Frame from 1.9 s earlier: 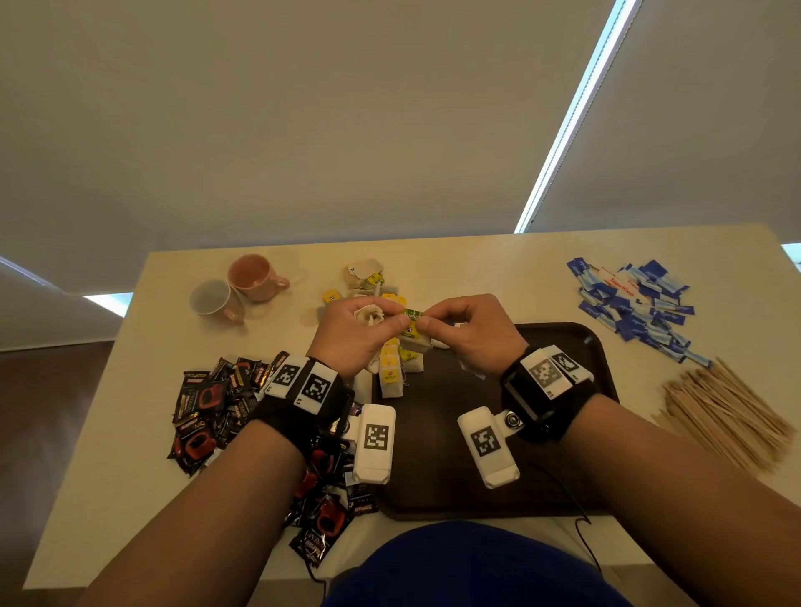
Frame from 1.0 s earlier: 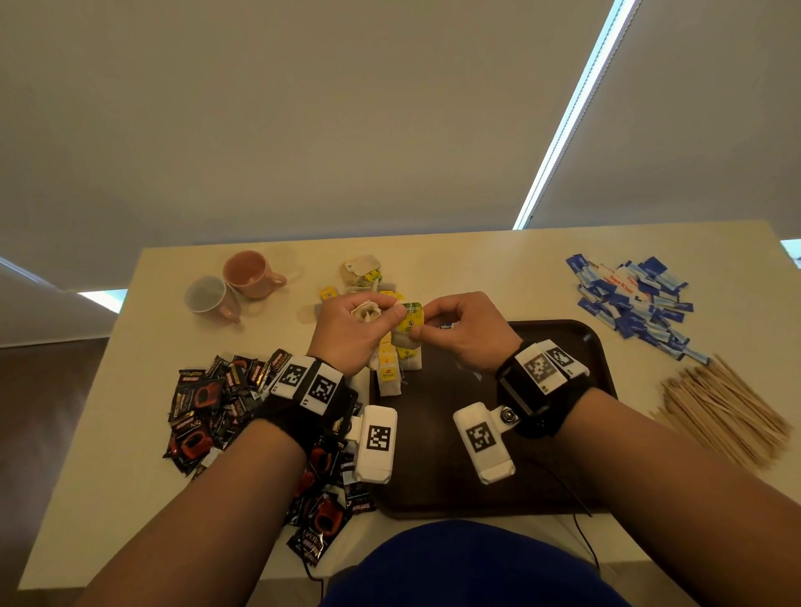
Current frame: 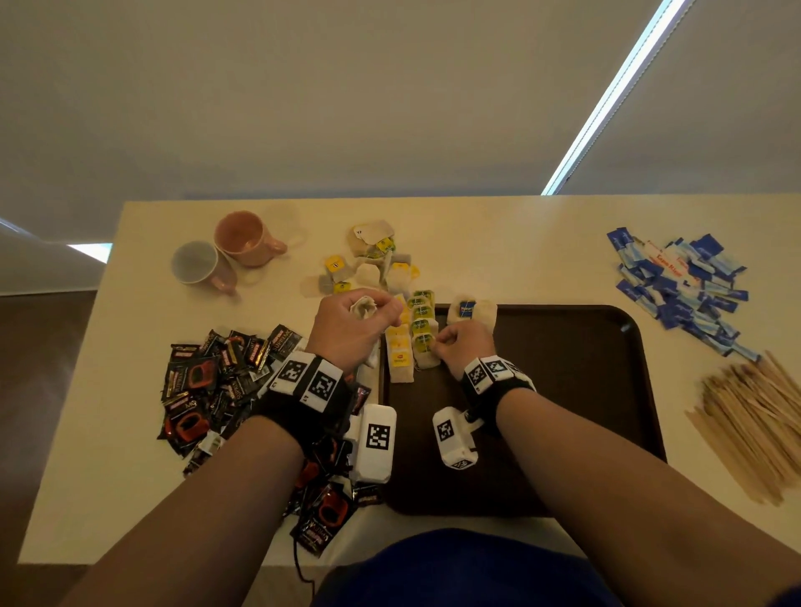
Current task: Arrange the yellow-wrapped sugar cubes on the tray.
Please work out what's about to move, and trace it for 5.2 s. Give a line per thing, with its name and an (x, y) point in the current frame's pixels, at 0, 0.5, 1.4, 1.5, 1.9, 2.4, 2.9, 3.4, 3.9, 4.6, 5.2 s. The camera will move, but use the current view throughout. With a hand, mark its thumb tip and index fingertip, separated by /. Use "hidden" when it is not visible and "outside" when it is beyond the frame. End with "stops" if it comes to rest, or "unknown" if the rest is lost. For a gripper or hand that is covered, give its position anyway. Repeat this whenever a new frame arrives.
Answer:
small bunch of white tea bags: (364, 308) (391, 324) (383, 320) (382, 320) (395, 321) (390, 321) (421, 335) (424, 336) hidden hidden hidden
plain white tea bag: hidden hidden (457, 333) (444, 344) (458, 344) (492, 347) (480, 332) (454, 352) (489, 305) (461, 318) (453, 309)
plain white tea bag: hidden hidden hidden hidden hidden (438, 332) (463, 356) (461, 368) (420, 347) (409, 315) (410, 319)
left hand: (396, 301)/(396, 316) (388, 282)/(412, 296) (415, 319)/(417, 313) (423, 319)/(421, 313) (438, 317)/(436, 321) (428, 320)/(426, 321) (455, 349)/(451, 355) (455, 357)/(441, 367) (420, 337)/(416, 342) (411, 309)/(410, 312) (411, 311)/(410, 315)
right hand: (433, 340)/(433, 343) (399, 349)/(408, 324) (461, 328)/(466, 327) (454, 339)/(456, 335) (458, 316)/(462, 320) (490, 341)/(470, 320) (454, 320)/(460, 293) (433, 321)/(428, 320) (489, 286)/(482, 278) (458, 310)/(456, 302) (455, 308)/(459, 311)

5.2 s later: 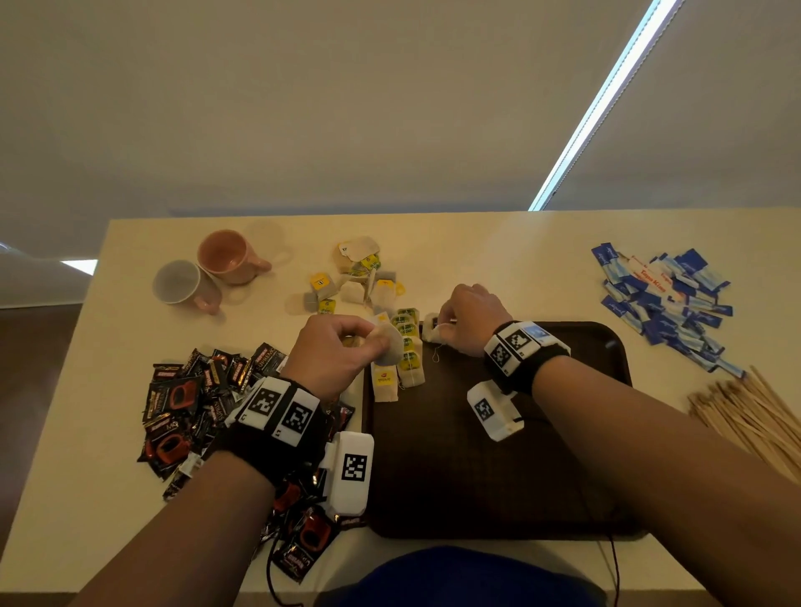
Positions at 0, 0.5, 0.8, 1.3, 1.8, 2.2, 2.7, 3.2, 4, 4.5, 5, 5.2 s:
plain white tea bag: (433, 330) (436, 349) (435, 350) (435, 350) (435, 350) (435, 350) hidden hidden hidden hidden hidden hidden
plain white tea bag: hidden hidden (468, 332) (458, 372) (437, 365) (434, 365) (433, 361) stops
plain white tea bag: (388, 343) (388, 343) (387, 344) (386, 344) (383, 343) (384, 345) (407, 351) (438, 352) (435, 375) (437, 378) stops
left hand: (389, 334)/(387, 339) (391, 336)/(389, 340) (389, 339)/(386, 342) (389, 337)/(386, 340) (385, 338)/(382, 341) (386, 339)/(383, 339) (403, 342)/(401, 341) (396, 350)/(400, 345) (385, 346)/(393, 342) stops
right hand: (438, 327)/(443, 329) (435, 332)/(437, 329) (470, 329)/(464, 314) (454, 359)/(452, 355) (438, 351)/(457, 334) (436, 347)/(453, 334) (417, 352)/(410, 351) (446, 358)/(450, 354) (439, 369)/(443, 368) (444, 380)/(449, 377) (430, 382)/(442, 381) (432, 379)/(445, 382)

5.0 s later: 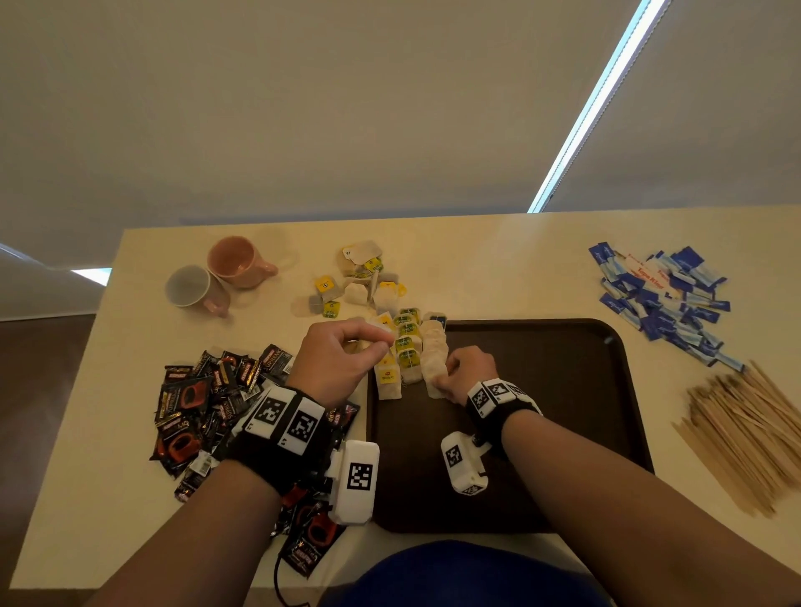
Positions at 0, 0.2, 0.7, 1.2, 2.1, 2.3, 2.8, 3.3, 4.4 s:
tea bag with green and orange tag: hidden hidden (394, 347) (419, 350) (408, 361) (416, 347) (409, 314) (408, 310) (432, 368)
left hand: (385, 343)/(392, 340) (383, 343)/(390, 339) (406, 350)/(406, 315) (416, 371)/(416, 333) (410, 339)/(407, 330) (402, 340)/(404, 334) (393, 300)/(391, 294) (390, 292)/(392, 293) (416, 348)/(422, 344)
right hand: (433, 380)/(445, 378) (435, 377)/(447, 379) (423, 329)/(409, 360) (434, 337)/(425, 343) (416, 374)/(413, 377) (419, 363)/(421, 378) (417, 396)/(413, 403) (435, 401)/(407, 399) (441, 312)/(432, 297)

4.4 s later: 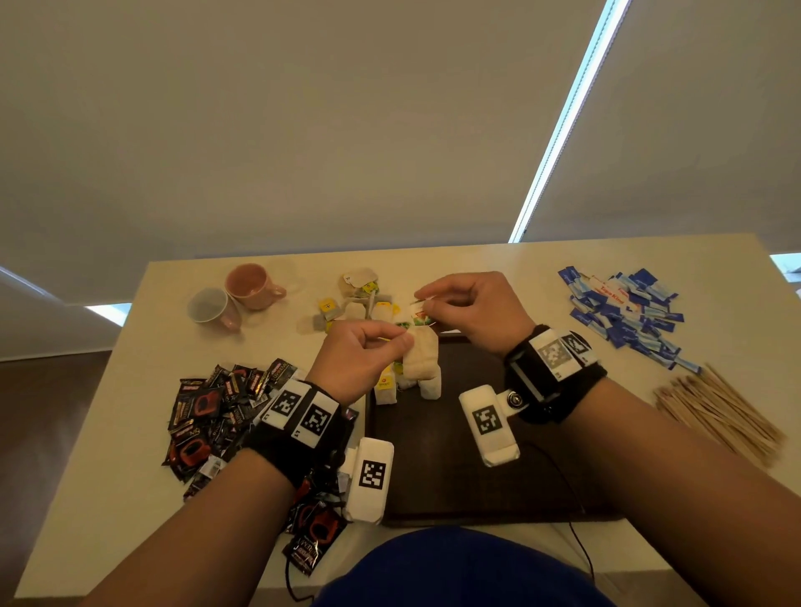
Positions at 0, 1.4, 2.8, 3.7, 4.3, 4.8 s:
tea bag with green and orange tag: (421, 350) (421, 335) (423, 349) (432, 385) stops
beige tea bag with red-logo tag: hidden hidden (388, 356) (397, 354) (399, 348) (402, 347)
left hand: (407, 335)/(412, 331) (411, 327)/(418, 325) (383, 358)/(399, 316) (396, 349)/(402, 326) (384, 363)/(401, 323) (408, 376)/(401, 318)
right hand: (427, 304)/(419, 293) (430, 329)/(431, 324) (427, 350)/(431, 345) (432, 379)/(436, 375) (403, 349)/(404, 339) (403, 358)/(393, 326)

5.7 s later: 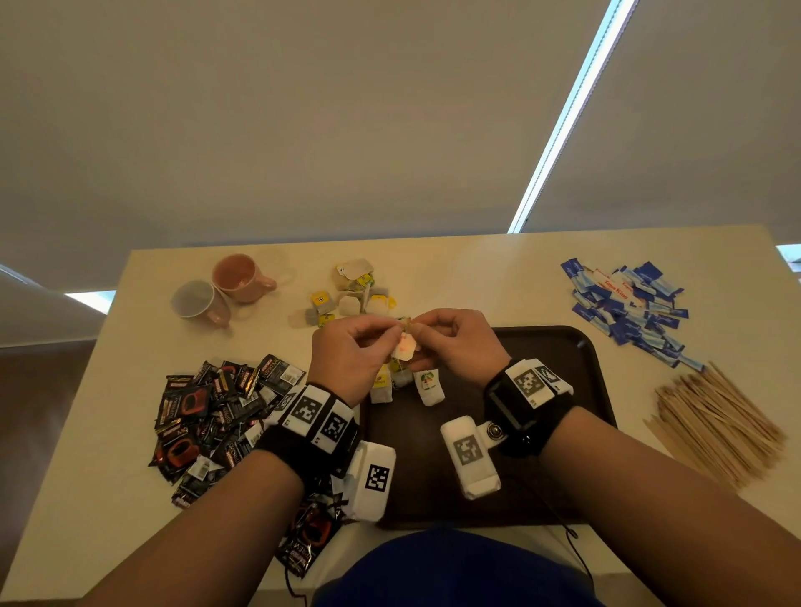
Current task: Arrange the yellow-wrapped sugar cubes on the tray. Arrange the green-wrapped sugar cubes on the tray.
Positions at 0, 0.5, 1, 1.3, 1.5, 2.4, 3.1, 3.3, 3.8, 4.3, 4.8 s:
beige tea bag with red-logo tag: (403, 343) (397, 330) (399, 339) (399, 344) (398, 339) (402, 342) (439, 402) (431, 399) stops
left hand: (398, 329)/(403, 322) (386, 315)/(388, 312) (386, 320)/(387, 320) (386, 322)/(389, 320) (383, 321)/(386, 319) (396, 335)/(395, 323) (374, 354)/(378, 351) (363, 358)/(369, 355) (311, 333)/(308, 334) (332, 297)/(313, 284) (324, 289)/(322, 296)
right hand: (413, 329)/(408, 330) (396, 323)/(405, 324) (409, 330)/(416, 327) (414, 329)/(417, 325) (413, 330)/(416, 327) (406, 333)/(409, 318) (440, 396)/(444, 391) (433, 391)/(438, 388) (444, 401)/(452, 392) (452, 382)/(456, 386) (452, 371)/(455, 375)

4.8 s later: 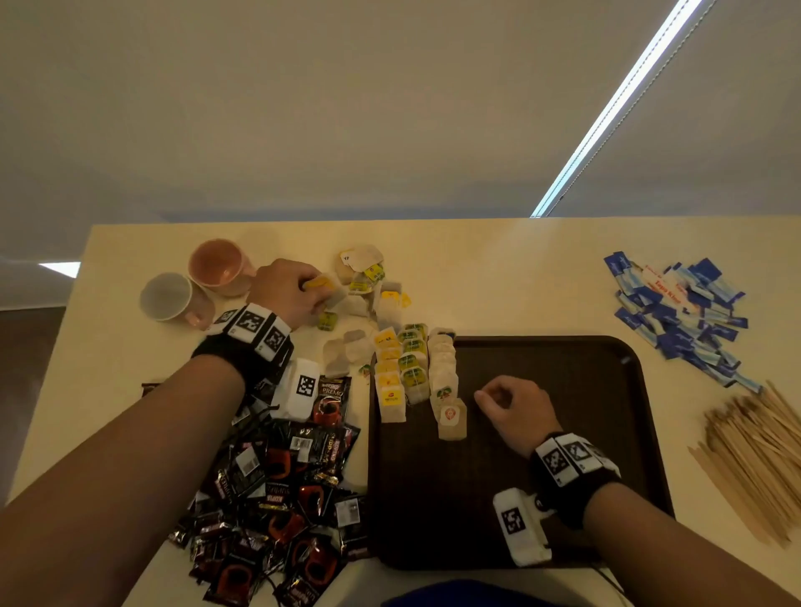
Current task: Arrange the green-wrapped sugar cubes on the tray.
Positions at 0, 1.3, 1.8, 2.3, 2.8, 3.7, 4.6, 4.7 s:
tea bag with yellow tag: (320, 287) (393, 424) stops
bunch of assorted tea bags: (360, 268) (360, 268) (373, 279) (348, 260) (422, 351) (449, 399) (423, 395) (420, 389)
left hand: (326, 291)/(325, 299) (372, 279)/(349, 233) (363, 294)/(378, 274) (352, 271)/(353, 256) (452, 365)/(449, 346) (461, 437)/(457, 348) (421, 375)/(411, 356) (413, 381)/(406, 363)
right hand: (477, 391)/(480, 395) (488, 398)/(490, 401) (499, 398)/(500, 402) (501, 387)/(503, 390) (414, 417)/(411, 363) (469, 368)/(442, 364) (461, 397)/(439, 369) (475, 376)/(459, 359)

